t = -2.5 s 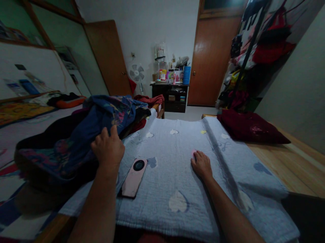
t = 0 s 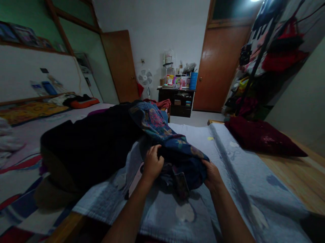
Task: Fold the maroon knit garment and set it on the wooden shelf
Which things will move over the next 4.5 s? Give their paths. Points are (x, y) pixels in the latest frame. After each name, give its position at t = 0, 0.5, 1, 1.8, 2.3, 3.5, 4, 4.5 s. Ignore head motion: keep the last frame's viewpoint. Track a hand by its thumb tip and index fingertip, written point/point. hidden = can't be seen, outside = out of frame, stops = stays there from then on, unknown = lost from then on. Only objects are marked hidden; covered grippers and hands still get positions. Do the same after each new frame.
blue floral denim jacket: (170, 148) (184, 161) (185, 161) (181, 164) (186, 165) stops
left hand: (161, 157)/(163, 147) (170, 170)/(172, 157) (181, 183)/(183, 172) (176, 197)/(181, 192) (177, 209)/(182, 191) (176, 195)/(179, 186) (180, 196)/(180, 185) (180, 195)/(179, 184)
right hand: (199, 160)/(197, 154) (217, 167)/(216, 160) unknown

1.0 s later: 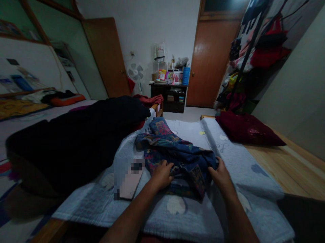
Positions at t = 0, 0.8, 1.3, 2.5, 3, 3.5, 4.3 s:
left hand: (173, 178)/(174, 167) (167, 192)/(172, 186) (169, 203)/(173, 186) (167, 190)/(171, 181) (171, 191)/(171, 180) (171, 190)/(171, 179) (160, 189)/(164, 178)

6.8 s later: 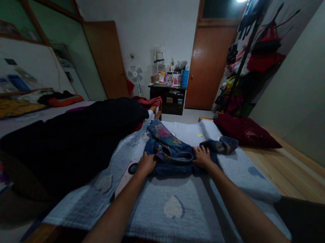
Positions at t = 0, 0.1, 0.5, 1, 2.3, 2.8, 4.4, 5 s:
blue floral denim jacket: (174, 152) (174, 152) (173, 152) (180, 153) (172, 164) (176, 162) (183, 153) (177, 145)
right hand: (191, 160)/(193, 147) (191, 160)/(194, 147) (193, 157)/(194, 156) (205, 159)/(204, 159) (175, 166)/(174, 152) (197, 159)/(198, 152) (201, 127)/(199, 128) (189, 123)/(192, 118)

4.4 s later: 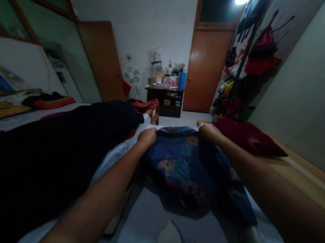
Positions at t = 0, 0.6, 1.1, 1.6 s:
blue floral denim jacket: (182, 165) (175, 154) (174, 156) (173, 155)
left hand: (155, 135)/(156, 134) (162, 129)/(161, 116) (159, 143)/(159, 138) (139, 150)/(144, 142)
right hand: (202, 135)/(200, 135) (188, 129)/(191, 123) (197, 144)/(199, 141) (212, 164)/(205, 160)

